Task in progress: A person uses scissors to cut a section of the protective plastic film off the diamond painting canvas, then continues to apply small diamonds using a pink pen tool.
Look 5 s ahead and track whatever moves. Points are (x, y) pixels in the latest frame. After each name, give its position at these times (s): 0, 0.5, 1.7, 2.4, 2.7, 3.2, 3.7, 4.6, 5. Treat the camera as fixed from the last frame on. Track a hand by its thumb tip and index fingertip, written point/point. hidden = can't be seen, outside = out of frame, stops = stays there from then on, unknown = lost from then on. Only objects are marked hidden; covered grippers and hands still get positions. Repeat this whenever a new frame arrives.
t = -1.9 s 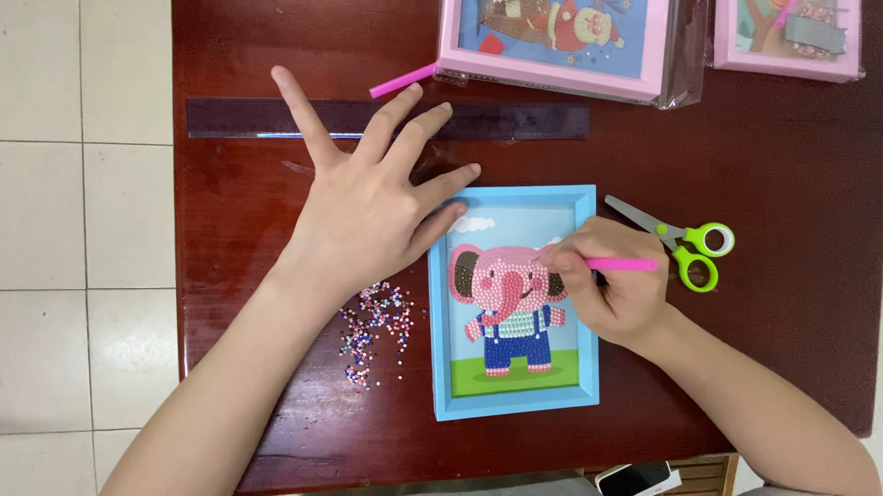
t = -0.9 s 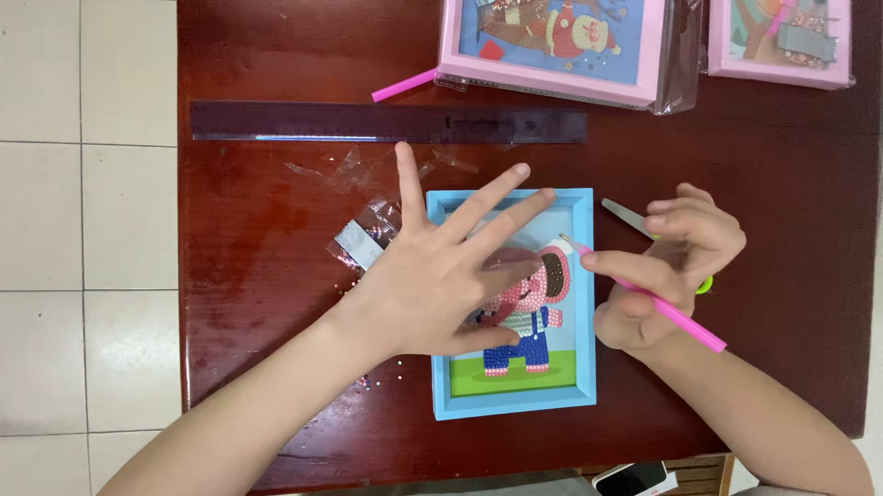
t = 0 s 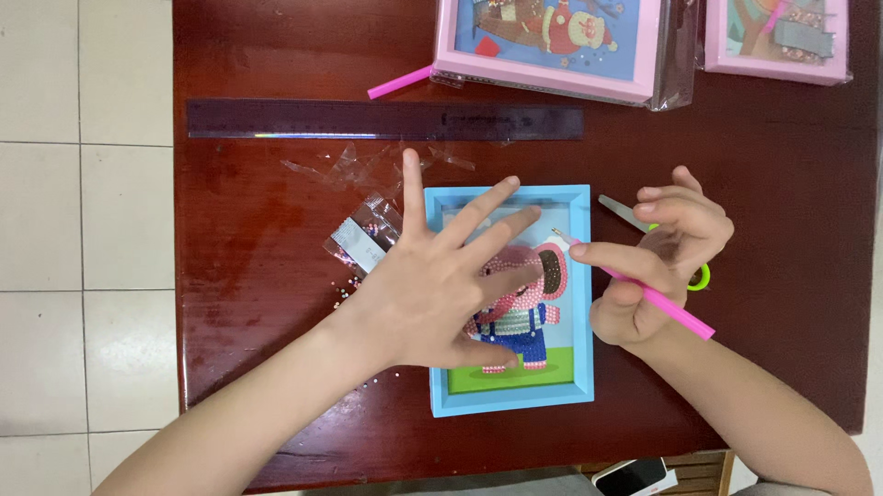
pink diamond applicator pen: (635, 284) (636, 284) (619, 270) (599, 285) (596, 285) (592, 284) (611, 291) stops
left hand: (518, 361)/(532, 269) (526, 359)/(509, 287) (518, 348)/(513, 268) (518, 344)/(516, 267) (518, 341)/(514, 268) (508, 337)/(515, 265) (515, 334)/(515, 267) (515, 350)/(526, 259) (513, 348)/(526, 257)
right hand: (638, 300)/(574, 248) (645, 299)/(574, 249) (587, 266)/(563, 265) (566, 276)/(557, 283) (565, 276)/(557, 283) (560, 275)/(552, 283) (580, 278)/(560, 276) stops

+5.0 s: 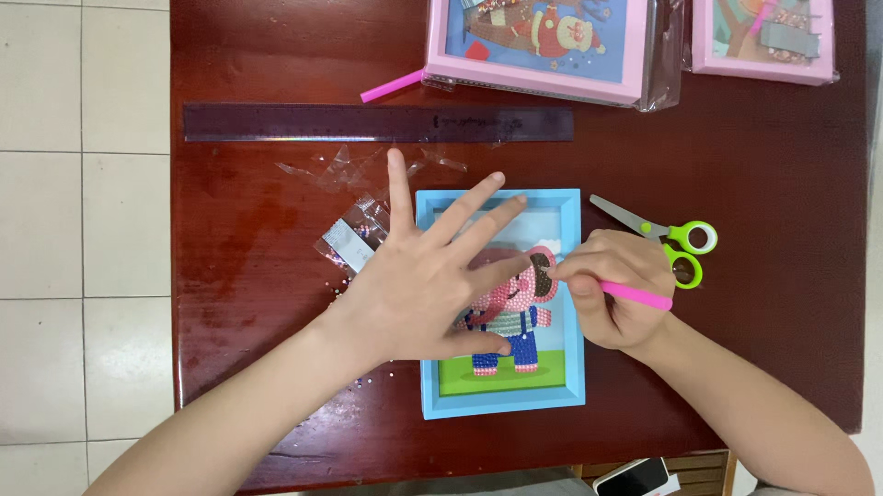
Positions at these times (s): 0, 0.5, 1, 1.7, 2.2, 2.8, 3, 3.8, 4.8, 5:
pink diamond applicator pen: (608, 288) (608, 288) (610, 288) (611, 306) (436, 325) (412, 335) (410, 338) (615, 249) (581, 261) (578, 263)
left hand: (511, 349)/(523, 259) (506, 338)/(513, 258) (507, 336)/(515, 257) (504, 216)/(453, 224) (487, 207)/(445, 200) (482, 206)/(441, 194) (481, 206)/(443, 194) (466, 207)/(450, 198) stops
right hand: (577, 275)/(556, 274) (577, 278)/(558, 274) (578, 278)/(557, 277) (579, 292)/(530, 289) (394, 333)/(392, 338) (374, 336)/(381, 336) (373, 338)/(377, 334) (591, 241)/(556, 261) (550, 256)/(536, 265) (546, 257)/(534, 266)

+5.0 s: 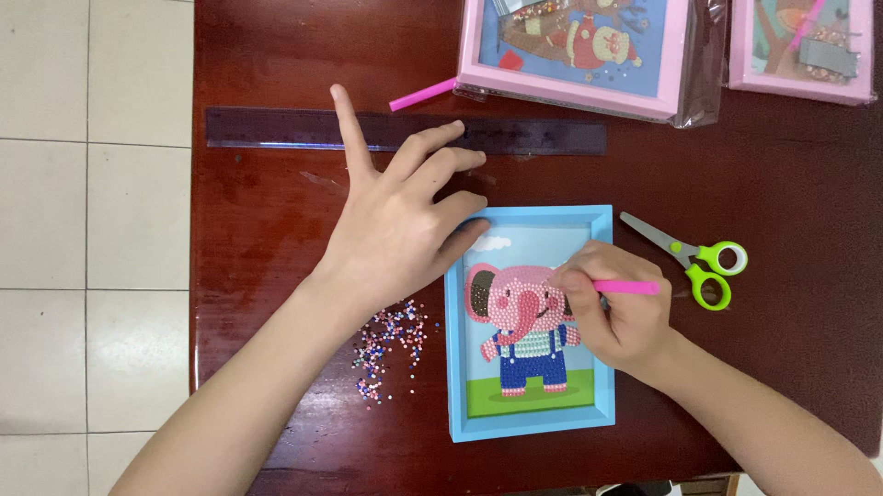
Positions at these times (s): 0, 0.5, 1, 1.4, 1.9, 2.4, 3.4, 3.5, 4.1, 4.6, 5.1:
pink diamond applicator pen: (604, 285) (664, 300) (658, 277) (653, 269) (653, 266) (649, 268) (647, 265) (646, 265) (646, 267) (644, 267) (611, 261)
left hand: (489, 218)/(477, 209) (544, 271)/(526, 283) (531, 282)/(539, 284) (539, 287)/(526, 288) (521, 285)/(523, 290) (517, 294)/(520, 297) (522, 283)/(523, 286) (520, 283)/(523, 283) (513, 270)/(529, 281) (513, 270)/(514, 284) (510, 263)/(492, 279)
right hand: (572, 278)/(556, 285) (654, 297)/(602, 284) (656, 274)/(605, 273) (647, 260)/(601, 270) (640, 257)/(594, 270) (638, 260)/(591, 270) (638, 255)/(592, 264) (638, 256)/(592, 266) (637, 257)/(594, 267) (634, 258)/(590, 265) (600, 256)/(560, 262)

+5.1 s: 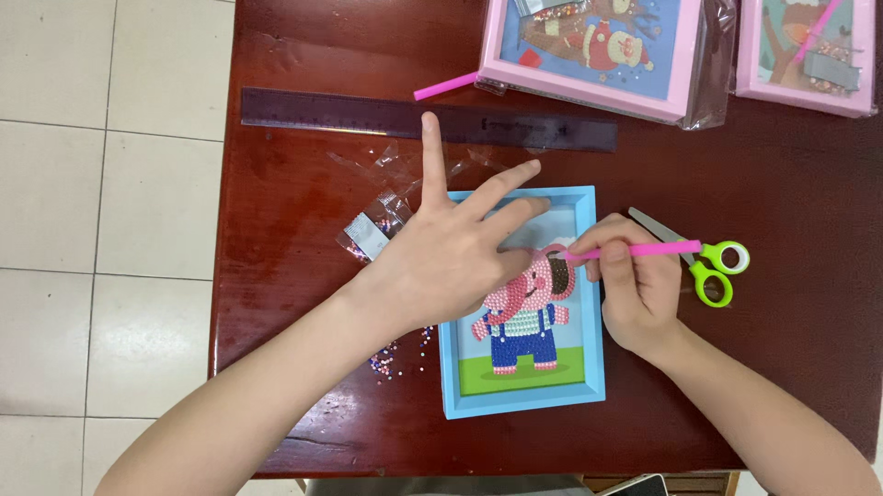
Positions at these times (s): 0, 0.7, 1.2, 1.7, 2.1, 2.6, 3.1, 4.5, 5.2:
pink diamond applicator pen: (624, 251) (624, 249) (690, 268) (463, 371) (443, 387) (429, 389) (542, 328) (625, 262) (626, 270)
blue-framed elephant diamond painting: (521, 300) (521, 300) (521, 300) (521, 300) (521, 300) (521, 300) (521, 300) (551, 296) (550, 297)
left hand: (526, 249)/(508, 264) (526, 247)/(502, 262) (492, 213)/(532, 210) (493, 187)/(492, 201) (482, 180)/(486, 204) (476, 175)/(480, 208) (496, 199)/(504, 196) (500, 216)/(527, 190) (502, 212)/(525, 190)
right hand: (614, 244)/(574, 253) (615, 240)/(578, 248) (677, 246)/(625, 263) (427, 377)/(413, 374) (408, 390)/(400, 384) (394, 391)/(389, 382) (508, 330)/(485, 337) (600, 256)/(579, 258) (591, 258)/(572, 261)

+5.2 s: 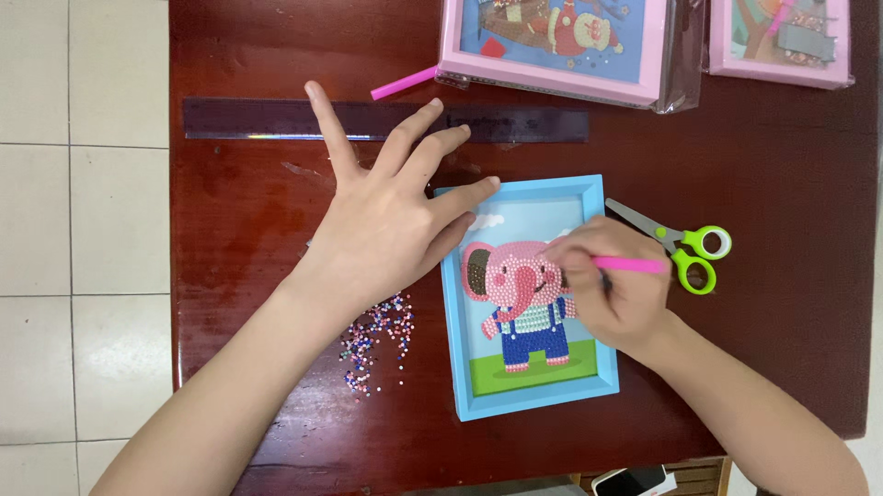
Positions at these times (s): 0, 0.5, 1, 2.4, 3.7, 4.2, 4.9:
pink diamond applicator pen: (606, 262) (587, 270) (580, 296) (399, 391) (623, 266) (615, 251) (596, 261)
left hand: (472, 209)/(494, 185) (474, 206)/(491, 185) (471, 198)/(482, 186) (467, 177)/(477, 188) (478, 229)/(488, 173) stops
right hand: (569, 252)/(550, 255) (558, 260)/(540, 242) (549, 274)/(543, 252) (353, 396)/(352, 390) (608, 260)/(558, 275) (588, 244)/(551, 249) (564, 256)/(545, 257)

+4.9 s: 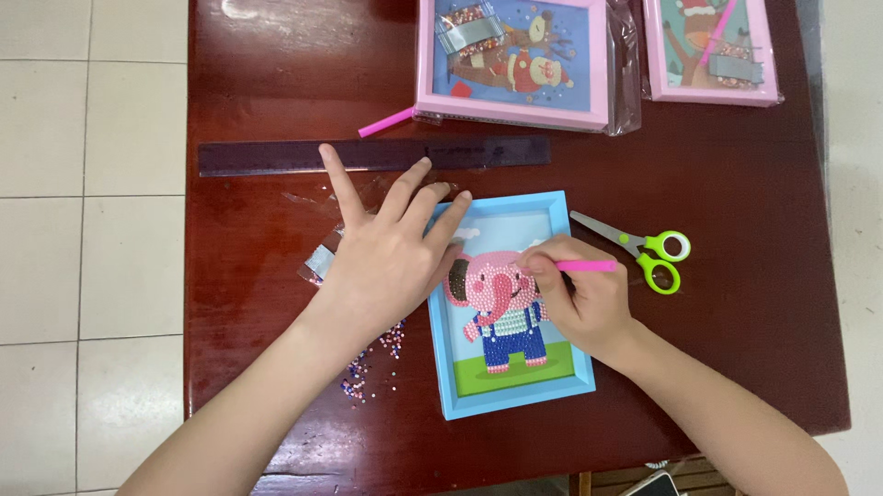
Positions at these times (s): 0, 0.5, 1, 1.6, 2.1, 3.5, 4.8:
pink diamond applicator pen: (568, 266) (563, 269) (559, 277) (576, 247) (569, 272) (569, 241) (564, 243)
left hand: (460, 242)/(463, 193) (461, 242)/(464, 196) (493, 274)/(494, 243) (503, 351)/(510, 267) (494, 339)/(505, 262) (474, 328)/(443, 240) (404, 241)/(391, 264)
right hand: (538, 263)/(525, 267) (532, 264)/(522, 270) (534, 276)/(520, 269) (552, 242)/(533, 217) (552, 277)/(540, 270) (561, 240)/(542, 231) (553, 242)/(541, 242)

